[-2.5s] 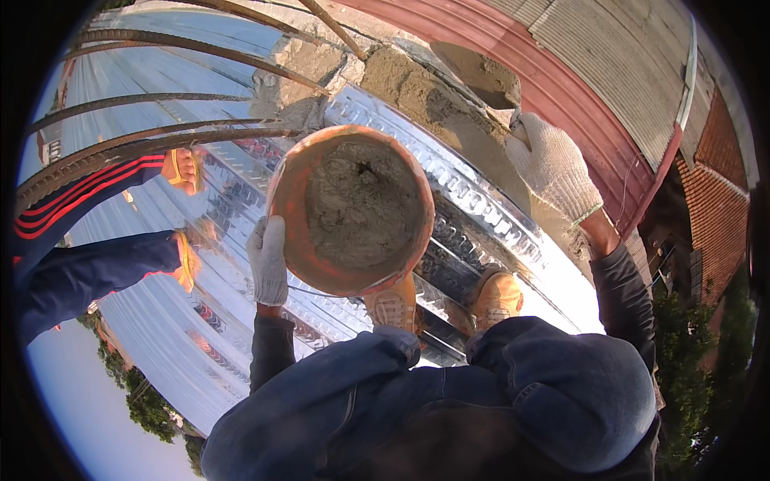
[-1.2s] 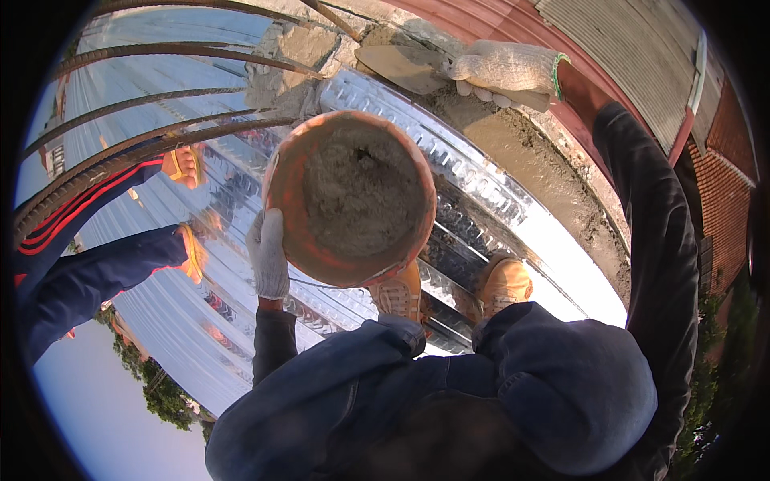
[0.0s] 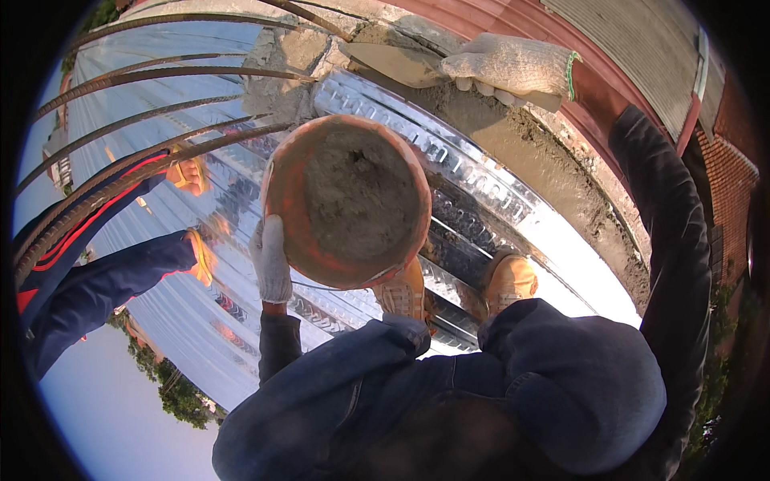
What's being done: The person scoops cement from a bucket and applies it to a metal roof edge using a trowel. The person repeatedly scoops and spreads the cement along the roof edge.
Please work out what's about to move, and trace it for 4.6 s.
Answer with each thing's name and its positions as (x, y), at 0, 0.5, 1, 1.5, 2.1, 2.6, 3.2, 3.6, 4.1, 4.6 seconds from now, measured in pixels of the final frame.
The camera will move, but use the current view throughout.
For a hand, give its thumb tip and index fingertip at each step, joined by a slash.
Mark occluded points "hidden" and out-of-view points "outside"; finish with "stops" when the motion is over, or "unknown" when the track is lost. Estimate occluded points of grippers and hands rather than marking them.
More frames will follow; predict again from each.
pointed masonry trowel: (407, 66) (467, 135) (521, 172) (432, 85) (504, 139) (548, 172) (485, 134) (496, 123) (566, 181) (443, 30)
right hand: (448, 75)/(468, 92) (510, 144)/(530, 171) (556, 188)/(561, 200) (471, 98)/(484, 95) (544, 162)/(557, 165) (578, 210)/(591, 214) (520, 177)/(533, 175) (538, 133)/(551, 134) (598, 199)/(613, 198) (496, 68)/(502, 53)

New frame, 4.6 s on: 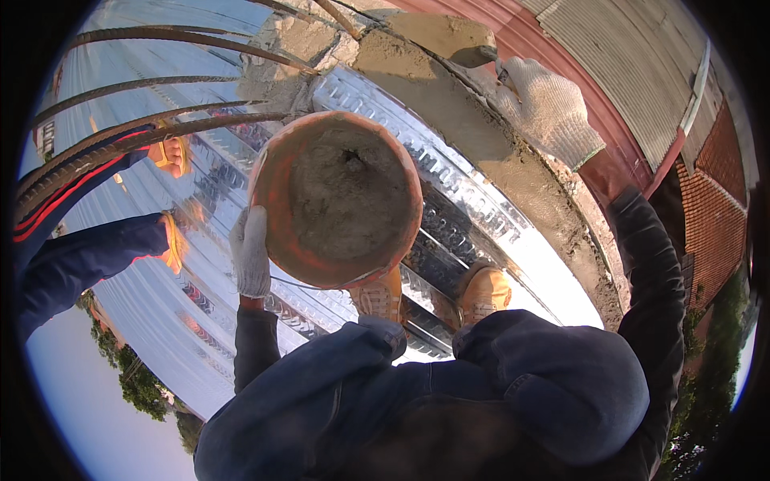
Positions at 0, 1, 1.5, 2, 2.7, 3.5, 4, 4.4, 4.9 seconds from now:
orange plastic cement bucket: (336, 200) (330, 195) (337, 193) (378, 212) (338, 190) (335, 190) (333, 192) (334, 191) (339, 187)
pointed masonry trowel: (457, 42) (485, 107) (496, 162) (415, 226) (551, 144) (506, 137) (466, 171) (519, 146) (501, 145)
left hand: (254, 209)/(267, 208) (252, 204)/(263, 194) (261, 202)/(271, 208) (312, 227)/(311, 242) (266, 210)/(274, 204) (264, 209)/(272, 200) (262, 211)/(272, 202) (263, 210)/(272, 203) (269, 205)/(278, 195)
right hand: (501, 87)/(510, 72) (501, 172)/(514, 154) (506, 223)/(513, 195) (456, 286)/(467, 286) (549, 235)/(560, 212) (533, 194)/(543, 181) (492, 226)/(502, 219) (535, 205)/(547, 189) (530, 195)/(538, 190)

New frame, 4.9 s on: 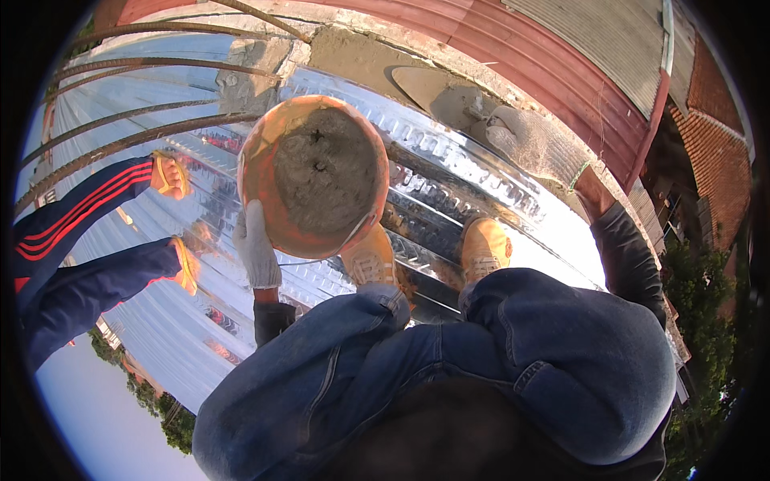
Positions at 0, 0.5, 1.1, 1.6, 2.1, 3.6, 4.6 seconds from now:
orange plastic cement bucket: (313, 177) (308, 181) (310, 190) (308, 204) (313, 205) (292, 189) (339, 178)
pointed masonry trowel: (448, 97) (500, 128) (434, 86) (377, 48) (357, 49) (575, 190) (410, 137)
left hand: (251, 204)/(259, 195) (246, 210)/(253, 201) (247, 218)/(257, 213) (245, 230)/(252, 220) (248, 229)/(254, 220) (237, 217)/(244, 207) (291, 219)/(289, 236)
right hand: (488, 133)/(500, 131) (543, 157)/(561, 155) (482, 92)/(487, 79) (427, 67)/(435, 85) (399, 48)/(406, 37) (600, 217)/(612, 214) (482, 191)/(491, 167)

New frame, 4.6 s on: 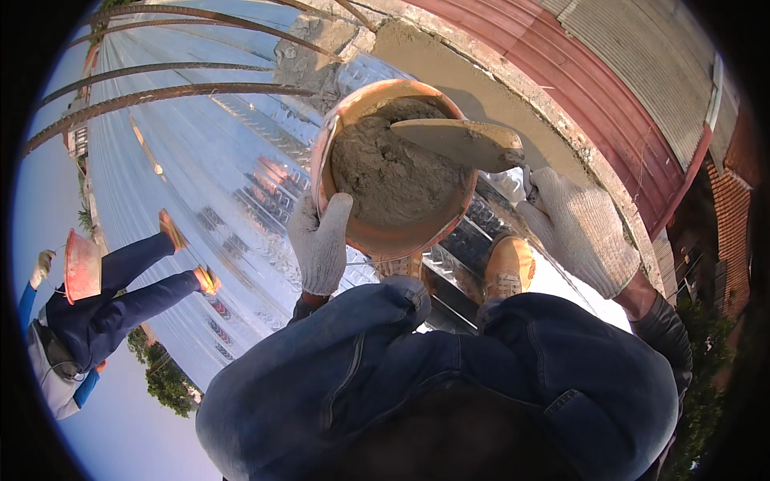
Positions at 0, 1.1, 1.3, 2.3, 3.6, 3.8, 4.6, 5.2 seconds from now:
orange plastic cement bucket: (395, 167) (386, 165) (354, 159) (340, 159) (339, 157) (336, 159) (336, 160) (328, 158)
pointed masonry trowel: (472, 144) (521, 202) (598, 225) (631, 228) (598, 256) (609, 242) (602, 218) (607, 217)
left hand: (339, 195)/(333, 212) (323, 189)/(324, 184) (297, 182)/(296, 169) (297, 183)/(294, 173) (294, 181)/(291, 174) (293, 182)/(290, 175) (293, 182)/(290, 175) (286, 181)/(281, 175)
right hand: (528, 212)/(541, 191) (549, 271)/(552, 260) (596, 291)/(602, 280) (622, 282)/(630, 276) (601, 302)/(608, 297) (607, 296)/(616, 288) (622, 255)/(630, 256) (625, 248)/(633, 253)

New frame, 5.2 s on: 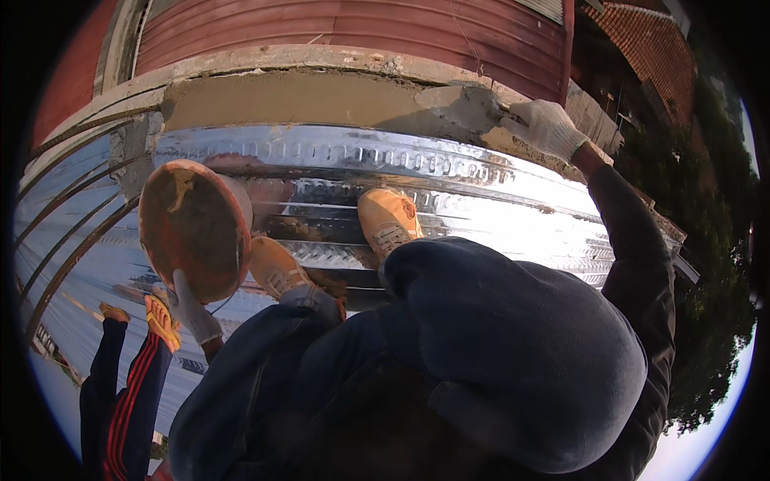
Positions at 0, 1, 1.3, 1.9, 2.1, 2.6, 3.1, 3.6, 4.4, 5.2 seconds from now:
orange plastic cement bucket: (196, 231) (226, 213) (224, 210) (217, 216) (206, 215) (192, 223) (193, 229) stops
pointed masonry trowel: (467, 107) (242, 164) (256, 215) (262, 221) (353, 180) (540, 148) (561, 136) (537, 134) (484, 117) (380, 80)
left hand: (176, 273)/(173, 269) (213, 269)/(215, 276) (221, 262)/(224, 276) (184, 273)/(194, 271) (172, 267)/(175, 257) (171, 265)/(173, 260) (178, 267)/(179, 264) (186, 271)/(180, 266) (180, 270)/(178, 265) (179, 273)/(179, 265)
right hand: (505, 123)/(520, 122) (318, 164)/(321, 132) (300, 218)/(315, 199) (329, 231)/(332, 207) (428, 216)/(433, 197) (567, 183)/(577, 182) (574, 165)/(566, 184) (526, 145)/(513, 146) (462, 138)/(453, 146) (379, 127)/(384, 145)

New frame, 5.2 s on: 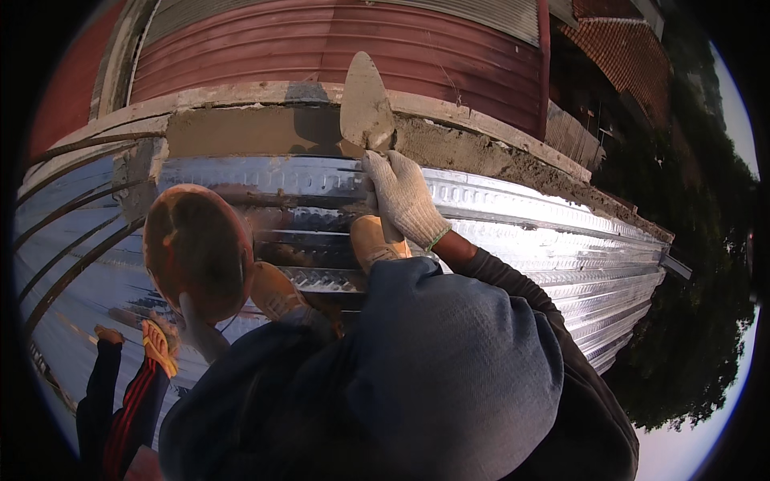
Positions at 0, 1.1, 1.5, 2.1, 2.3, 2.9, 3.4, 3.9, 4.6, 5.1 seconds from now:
pointed masonry trowel: (367, 114) (523, 158) (509, 150) (433, 159) (446, 173) (428, 156) (431, 155) (430, 154) (407, 130) (436, 135)
right hand: (367, 157)/(373, 175) (550, 195)/(555, 192) (528, 200)/(533, 191) (475, 195)/(482, 190) (486, 209)/(492, 202) (472, 187)/(485, 178) (469, 177)/(483, 172) (472, 184)/(485, 179) (455, 157)/(460, 148) (472, 149)/(487, 147)

